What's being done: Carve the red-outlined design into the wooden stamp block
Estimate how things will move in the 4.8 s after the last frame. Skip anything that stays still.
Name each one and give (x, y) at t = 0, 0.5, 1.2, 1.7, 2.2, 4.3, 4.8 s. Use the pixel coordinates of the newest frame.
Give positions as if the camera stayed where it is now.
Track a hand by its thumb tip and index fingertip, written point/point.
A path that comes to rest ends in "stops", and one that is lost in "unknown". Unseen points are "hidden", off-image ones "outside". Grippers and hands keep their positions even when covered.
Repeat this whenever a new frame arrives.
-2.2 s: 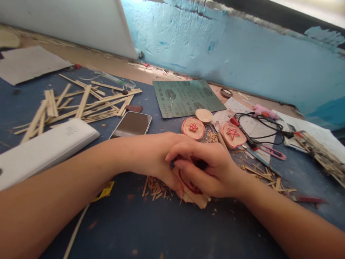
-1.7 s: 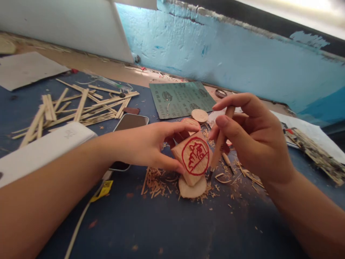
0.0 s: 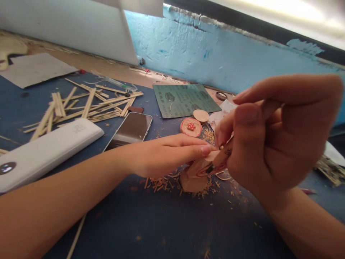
wooden stamp block with red design: (204, 165) (210, 157) (207, 158) (209, 160) (217, 169) (217, 177) (219, 178)
wooden-handled carving knife: (229, 149) (230, 130) (186, 112) hidden hidden hidden hidden
left hand: (216, 151)/(219, 170) (227, 171)/(224, 169) (204, 125)/(213, 119) (219, 85)/(176, 154) (215, 138)/(194, 170) (223, 140)/(212, 196) (214, 144)/(216, 187)
right hand: (231, 114)/(232, 106) (214, 114)/(225, 104) (214, 154)/(201, 138) (210, 154)/(198, 134) (217, 157)/(202, 135) (217, 167)/(201, 137) (214, 171)/(196, 137)

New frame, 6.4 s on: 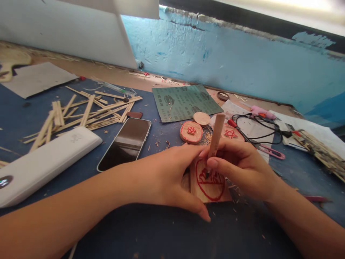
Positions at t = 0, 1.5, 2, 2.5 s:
wooden stamp block with red design: (210, 180) (197, 154) (200, 151) (198, 153)
wooden-handled carving knife: (215, 140) hidden hidden (235, 179)
left hand: (217, 228)/(218, 170) (207, 146)/(211, 139) (206, 146)/(216, 135) (199, 144)/(209, 133)

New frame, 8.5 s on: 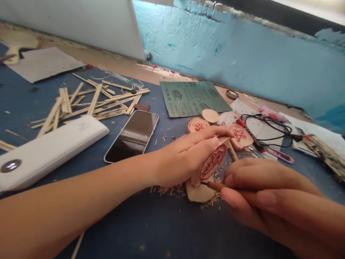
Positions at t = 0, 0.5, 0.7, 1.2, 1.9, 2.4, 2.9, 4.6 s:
wooden stamp block with red design: (212, 161) (215, 163) (216, 165) (234, 160) (242, 165) (236, 161) (236, 161) (212, 166)
wooden-handled carving knife: (240, 194) (224, 192) hidden hidden hidden (213, 206) hidden (212, 205)
left hand: (226, 140)/(236, 140) (232, 146)/(243, 142) (238, 147)/(247, 144) (250, 159)/(259, 158) (254, 163)/(261, 164) (252, 160)/(261, 156) (252, 158)/(260, 156) (229, 147)/(241, 145)
right hand: (228, 194)/(230, 205) (265, 209)/(236, 204) unknown

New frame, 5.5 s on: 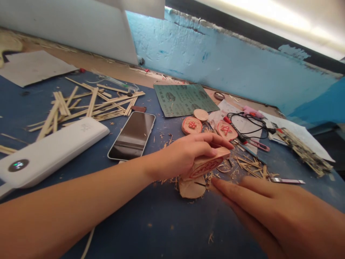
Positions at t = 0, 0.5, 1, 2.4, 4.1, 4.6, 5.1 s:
wooden stamp block with red design: (208, 164) (203, 154) (207, 149) (204, 148) (206, 147) (206, 150) hidden
wooden-handled carving knife: (212, 188) (207, 175) (199, 168) (199, 169) (200, 168) hidden hidden
plain rough-edged wood slice: (192, 186) (188, 169) stops
left hand: (223, 154)/(234, 150) (217, 141)/(231, 139) (216, 139)/(227, 142) (217, 138)/(226, 143) (215, 140)/(225, 143) (214, 140)/(226, 141) unknown
right hand: (244, 200)/(215, 192) (236, 200)/(211, 183) (238, 194)/(212, 186) (233, 190)/(209, 178) (234, 197)/(203, 172) (218, 188)/(210, 185) unknown

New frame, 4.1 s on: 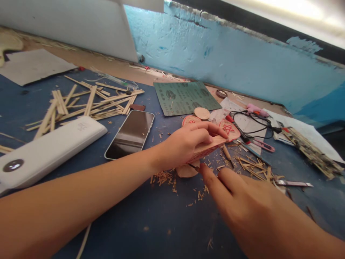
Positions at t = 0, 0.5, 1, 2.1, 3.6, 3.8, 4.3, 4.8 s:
wooden stamp block with red design: (206, 148) (206, 151) hidden (189, 145) (192, 160) (191, 159) (192, 154) (201, 161)
wooden-handled carving knife: (199, 169) hidden hidden (216, 134) (211, 136) (209, 137) (209, 144) (213, 135)
right hand: (235, 201)/(203, 174) (218, 191)/(210, 188) unknown

